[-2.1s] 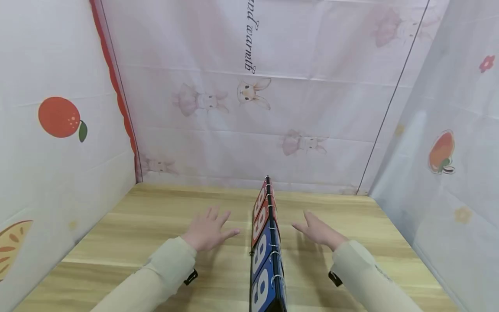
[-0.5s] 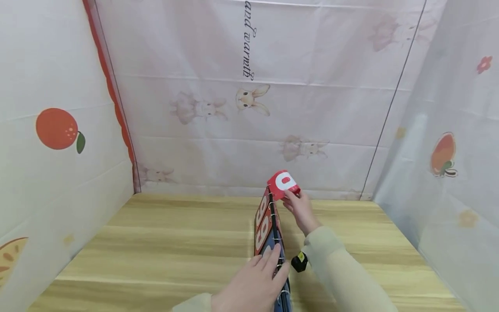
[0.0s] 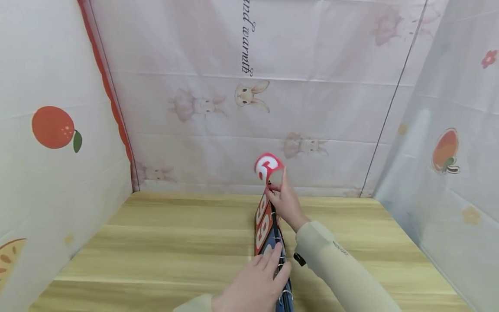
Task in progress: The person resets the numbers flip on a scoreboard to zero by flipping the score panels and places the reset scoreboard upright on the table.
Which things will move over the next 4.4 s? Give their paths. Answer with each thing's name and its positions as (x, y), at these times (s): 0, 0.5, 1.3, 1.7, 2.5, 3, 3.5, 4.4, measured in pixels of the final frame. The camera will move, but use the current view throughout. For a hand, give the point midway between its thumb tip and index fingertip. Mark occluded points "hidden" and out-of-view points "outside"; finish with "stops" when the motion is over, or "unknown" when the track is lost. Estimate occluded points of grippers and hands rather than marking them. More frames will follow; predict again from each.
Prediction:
red number card 8: (268, 166) (252, 195) (251, 207) (259, 208) (259, 208) (259, 208) hidden hidden
red number card 7: hidden hidden hidden hidden (284, 197) (280, 178) (258, 209) (260, 208)
left hand: (283, 277) (287, 283) stops
right hand: (270, 179) (258, 197) (259, 194) (273, 193) (281, 198) (275, 179) (258, 192) (271, 197)

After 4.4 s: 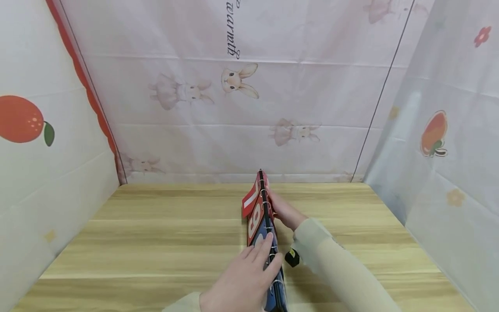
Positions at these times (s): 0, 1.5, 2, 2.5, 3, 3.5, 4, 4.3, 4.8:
red number card 5: hidden hidden hidden (277, 177) (243, 179) (250, 202) stops
right hand: (261, 188) (251, 179) (261, 192) (275, 178) (253, 173) (247, 187) (265, 187) (262, 190) (279, 180)

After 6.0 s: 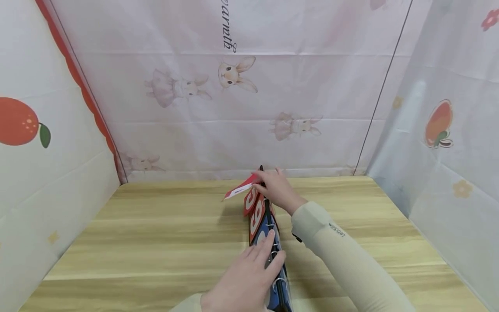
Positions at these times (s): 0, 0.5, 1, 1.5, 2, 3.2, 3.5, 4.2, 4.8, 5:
red number card 4: (243, 187) (252, 197) (252, 197) (252, 197) (252, 197) (252, 197) (252, 197) (252, 197) hidden hidden
red number card 3: hidden hidden hidden hidden (271, 184) (259, 160) (256, 160) (238, 186) (250, 196) (252, 195)
left hand: (282, 279) (275, 271) (283, 275) (282, 273) (286, 280) stops
right hand: (249, 178) (271, 178) (264, 188) (263, 187) (265, 188) (266, 165) (259, 168) (252, 181) (254, 175) (259, 173)

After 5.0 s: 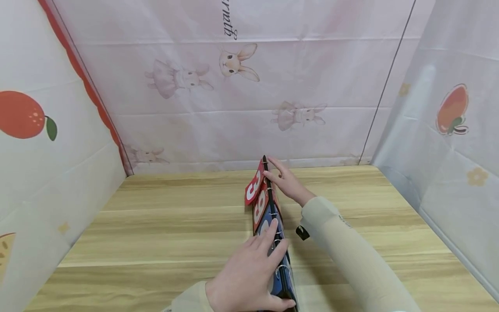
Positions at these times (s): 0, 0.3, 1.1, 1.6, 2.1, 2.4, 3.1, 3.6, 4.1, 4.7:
right hand: (262, 164) (269, 172) (266, 180) (267, 179) (268, 179) (268, 176) (266, 177) (266, 178) (270, 180) (280, 171)

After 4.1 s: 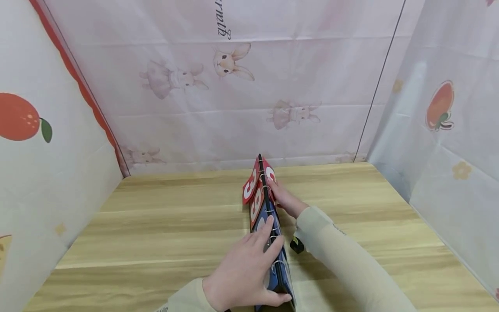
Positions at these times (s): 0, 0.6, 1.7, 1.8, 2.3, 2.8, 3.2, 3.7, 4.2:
red number card 2: (270, 174) (276, 167) (236, 177) (238, 178) (250, 187) stops
right hand: (265, 178) (275, 170) (251, 172) (251, 173) (255, 166) (259, 175) (261, 176) (266, 173) (276, 166)

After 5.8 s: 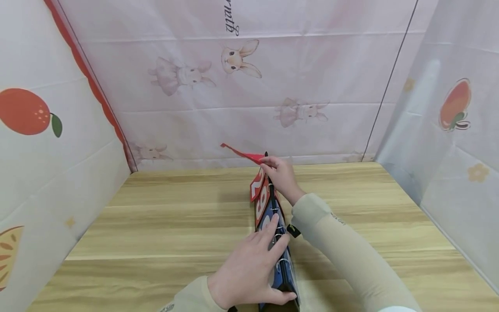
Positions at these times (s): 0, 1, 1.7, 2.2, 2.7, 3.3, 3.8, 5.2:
red number card 1: (246, 154) (256, 185) (257, 184) (257, 184) (257, 184) (257, 184) (257, 184) hidden
red number card 0: hidden hidden hidden (277, 171) (284, 162) (280, 151) (250, 146) (249, 180)
right hand: (256, 162) (252, 164) (269, 174) (275, 175) (286, 163) (276, 153) (264, 160) (255, 170)

